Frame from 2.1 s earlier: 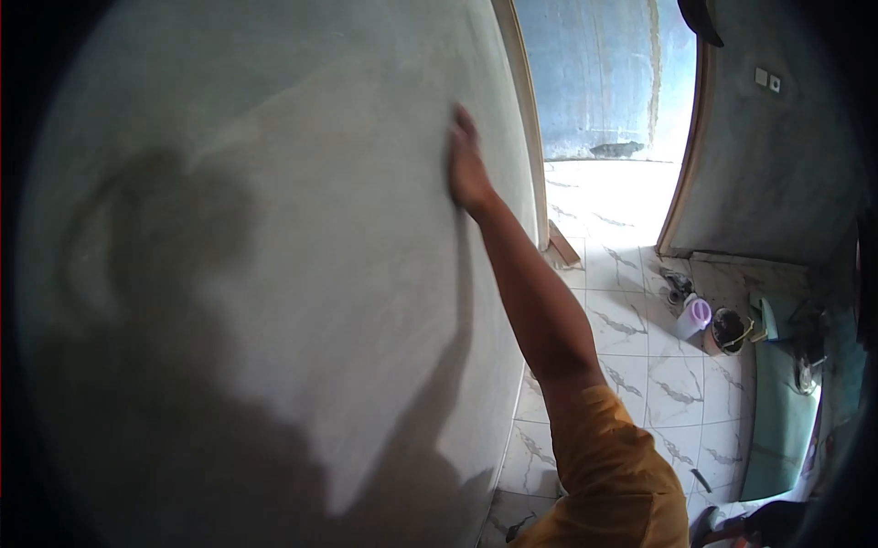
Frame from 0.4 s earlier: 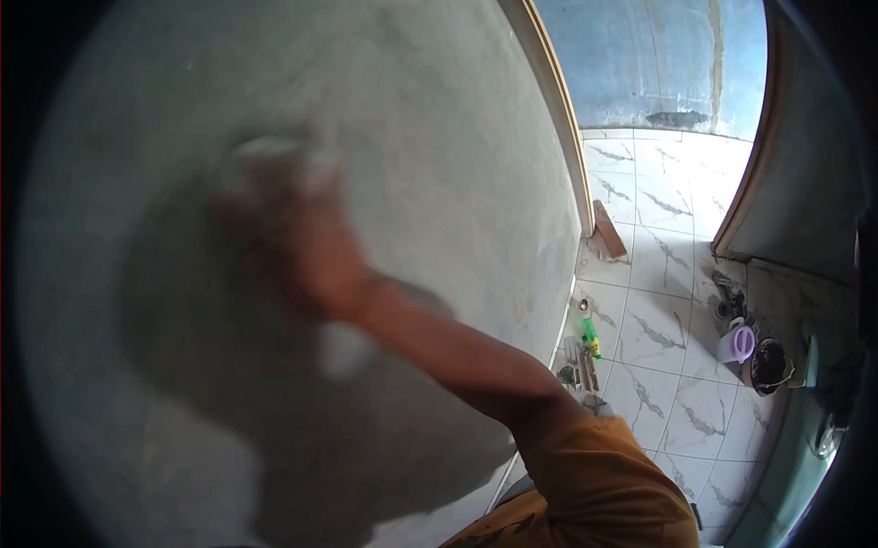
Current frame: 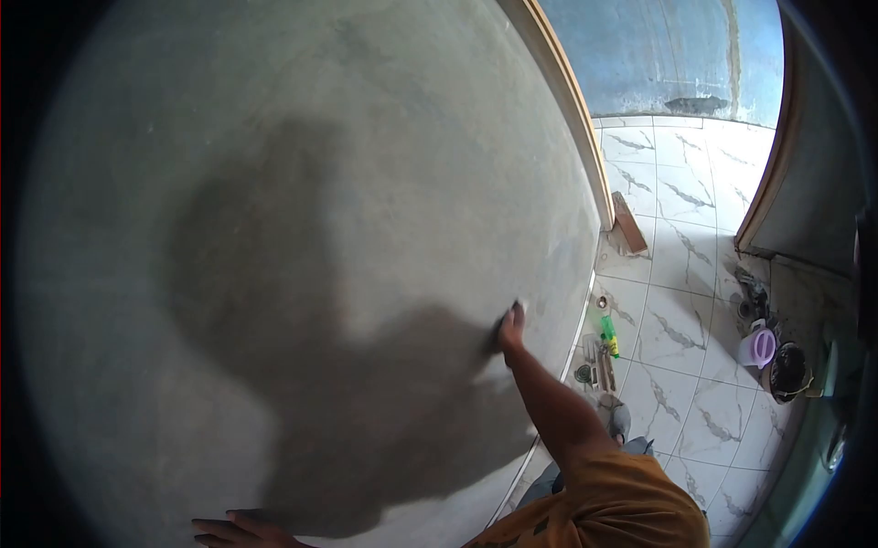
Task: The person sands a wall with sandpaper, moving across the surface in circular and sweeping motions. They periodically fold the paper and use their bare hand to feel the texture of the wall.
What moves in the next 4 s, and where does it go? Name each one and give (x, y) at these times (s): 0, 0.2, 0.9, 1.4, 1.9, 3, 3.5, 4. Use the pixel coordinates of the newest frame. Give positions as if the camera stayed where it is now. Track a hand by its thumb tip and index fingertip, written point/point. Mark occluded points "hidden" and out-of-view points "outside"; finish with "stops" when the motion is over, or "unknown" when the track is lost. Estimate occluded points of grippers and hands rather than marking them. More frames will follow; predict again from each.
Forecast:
white and green sandpaper sheet: (517, 310) (499, 238) (522, 253) (510, 225) (304, 173) (430, 256) (242, 502) (219, 535)
right hand: (503, 306)/(511, 296) (478, 249)/(492, 235) (510, 257)/(522, 248) (487, 238)/(496, 217) (327, 232)/(320, 174) (416, 287)/(432, 249) (266, 506)/(242, 496) (240, 545)/(209, 530)

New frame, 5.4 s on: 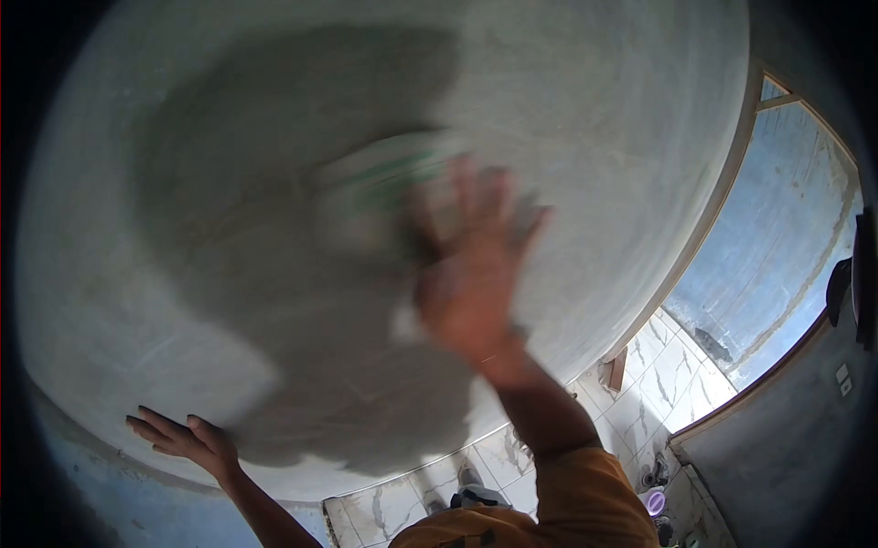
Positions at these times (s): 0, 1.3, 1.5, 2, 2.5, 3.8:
white and green sandpaper sheet: (391, 195) (177, 448) (103, 394) (124, 409) (129, 400) (254, 474)
left hand: (185, 418)/(137, 410) (252, 495)/(217, 490) (249, 524)/(219, 522) (270, 535)/(236, 530) (280, 539)/(245, 531) (266, 491)/(246, 477)
right hand: (431, 253)/(442, 183) (206, 454)/(173, 440) (127, 406)/(101, 382) (148, 407)/(116, 401) (154, 389)/(114, 392) (267, 478)/(261, 466)

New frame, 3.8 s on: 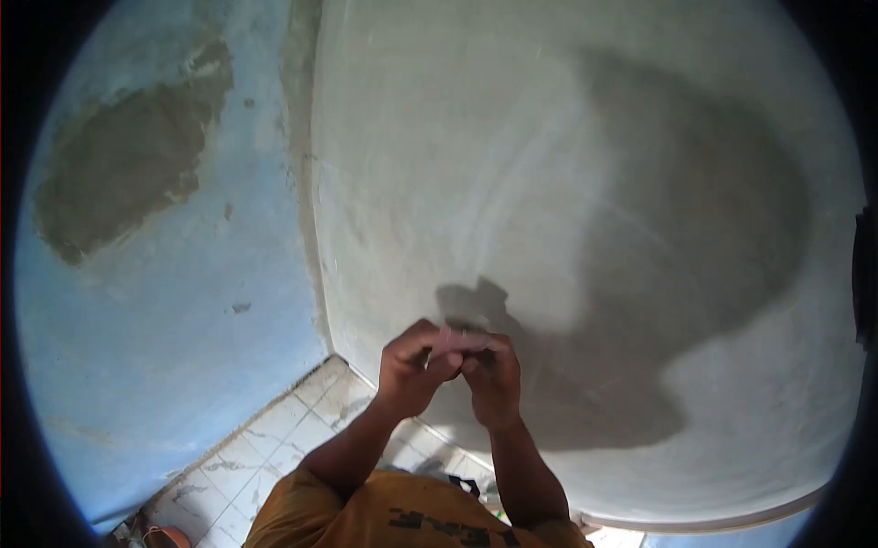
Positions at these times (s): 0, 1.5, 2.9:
white and green sandpaper sheet: (461, 342) (409, 73) (445, 146)
left hand: (459, 367)/(457, 339) (449, 134)/(411, 67) (466, 177)/(448, 116)
right hand: (468, 358)/(468, 343) (699, 404)/(731, 399) (699, 404)/(731, 400)

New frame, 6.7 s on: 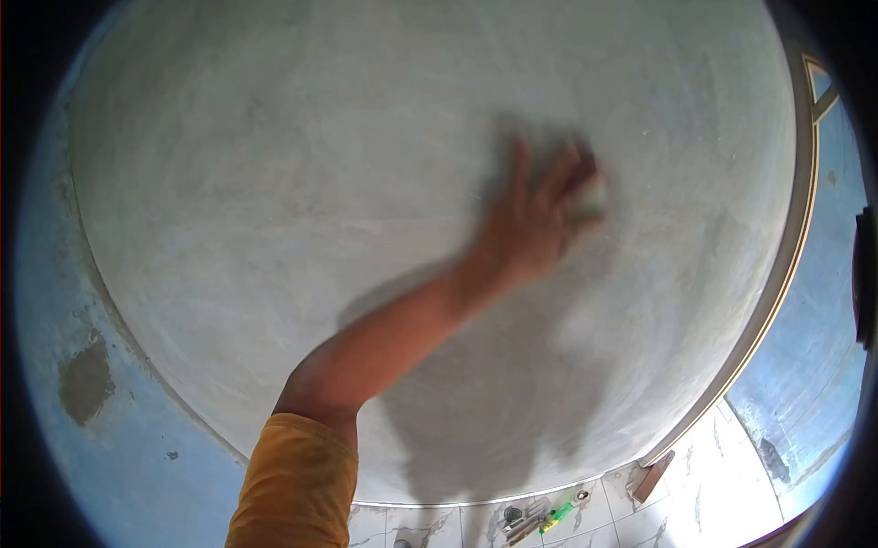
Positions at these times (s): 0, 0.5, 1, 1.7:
white and green sandpaper sheet: hidden hidden (566, 362) (492, 492)

